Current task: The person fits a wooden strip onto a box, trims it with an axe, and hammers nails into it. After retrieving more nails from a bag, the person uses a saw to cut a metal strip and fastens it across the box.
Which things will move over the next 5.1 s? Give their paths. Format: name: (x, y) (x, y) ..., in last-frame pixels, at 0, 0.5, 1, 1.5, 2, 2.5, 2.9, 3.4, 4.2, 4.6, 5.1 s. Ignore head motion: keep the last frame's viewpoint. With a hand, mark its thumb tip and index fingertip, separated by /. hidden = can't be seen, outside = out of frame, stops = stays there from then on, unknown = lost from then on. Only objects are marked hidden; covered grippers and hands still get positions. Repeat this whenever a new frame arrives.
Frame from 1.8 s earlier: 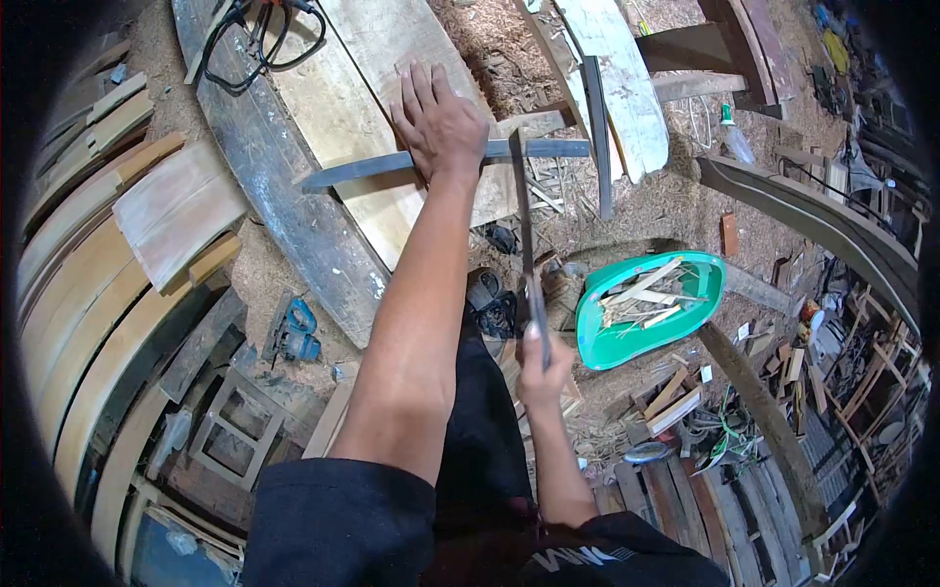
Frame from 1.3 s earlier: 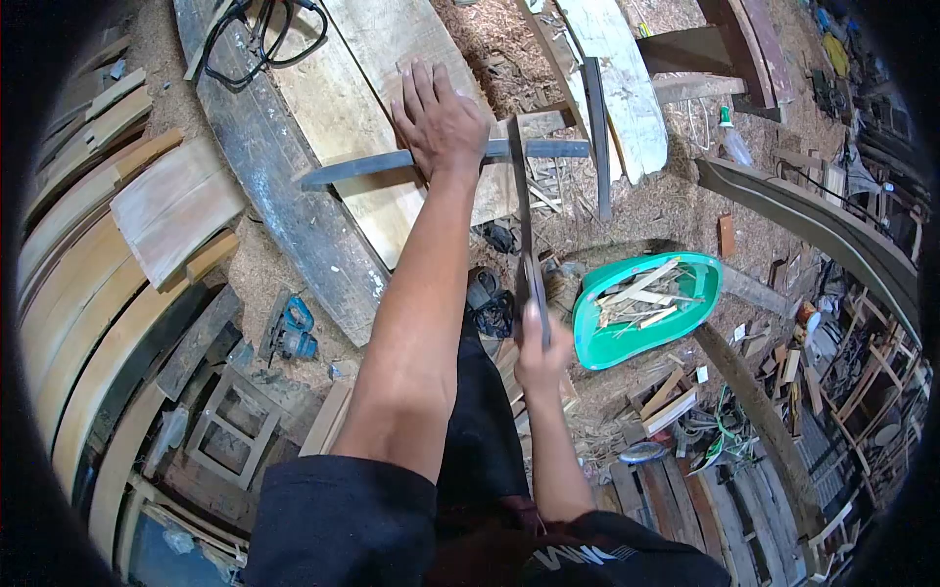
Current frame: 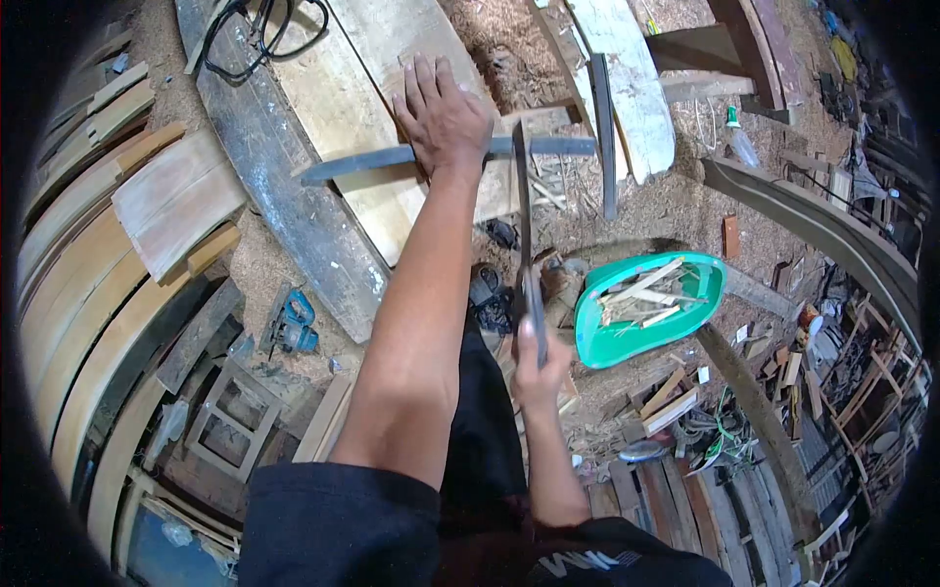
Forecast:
hand saw: (527, 252) (527, 221) (522, 180) (517, 137) (516, 143) (548, 193) (538, 207) (523, 239) (526, 260) (524, 255) (530, 241)
right hand: (524, 324)/(514, 339) (529, 299)/(521, 320) (523, 247)/(521, 279) (516, 203)/(516, 239) (518, 208)/(517, 236) (548, 258)/(548, 285) (532, 283)/(529, 299) (519, 312)/(521, 332) (512, 340)/(517, 358) (513, 328)/(514, 346) (521, 318)/(521, 333)

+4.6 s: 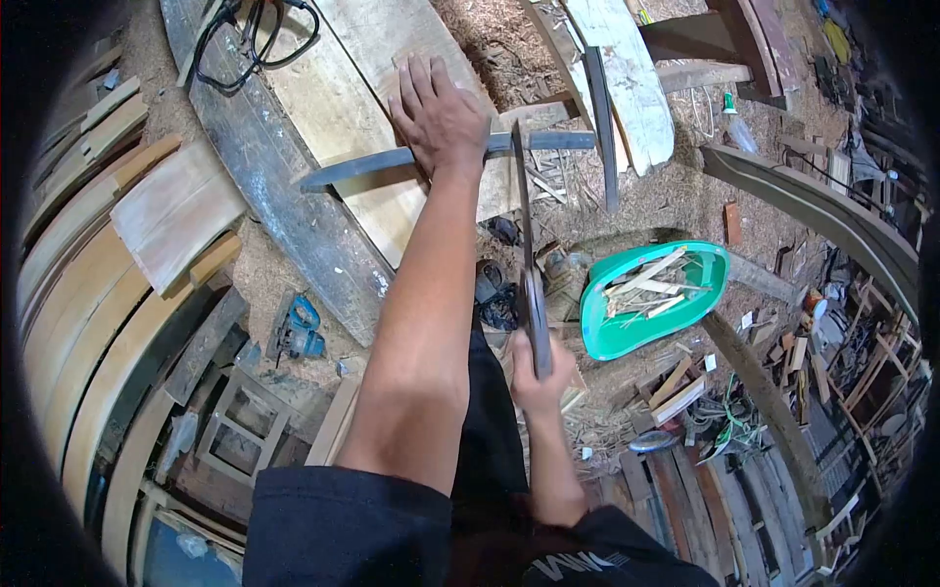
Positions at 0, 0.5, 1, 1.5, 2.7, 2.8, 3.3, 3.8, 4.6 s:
hand saw: (529, 252) (533, 238) (527, 200) (520, 150) (525, 188) (517, 139) (523, 166) (526, 212) (521, 164)
left hand: (459, 89)/(435, 59) (461, 92)/(437, 62) (459, 88)/(434, 56) (458, 89)/(435, 58) (459, 84)/(431, 58) (460, 81)/(426, 53) (456, 76)/(422, 47) stops
right hand: (521, 326)/(522, 345) (528, 315)/(529, 331) (525, 277)/(526, 292) (520, 232)/(524, 253) (524, 263)/(526, 285) (518, 203)/(525, 226) (520, 242)/(525, 261) (521, 292)/(525, 307) (516, 239)/(520, 255)

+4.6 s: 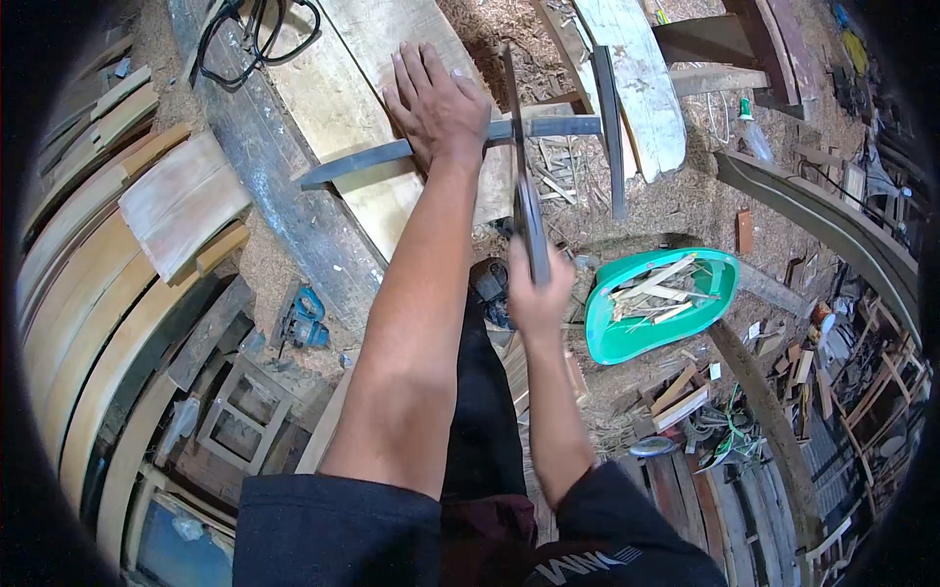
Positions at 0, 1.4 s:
hand saw: (521, 167) (525, 240)
right hand: (514, 246)/(517, 262) (514, 320)/(518, 334)

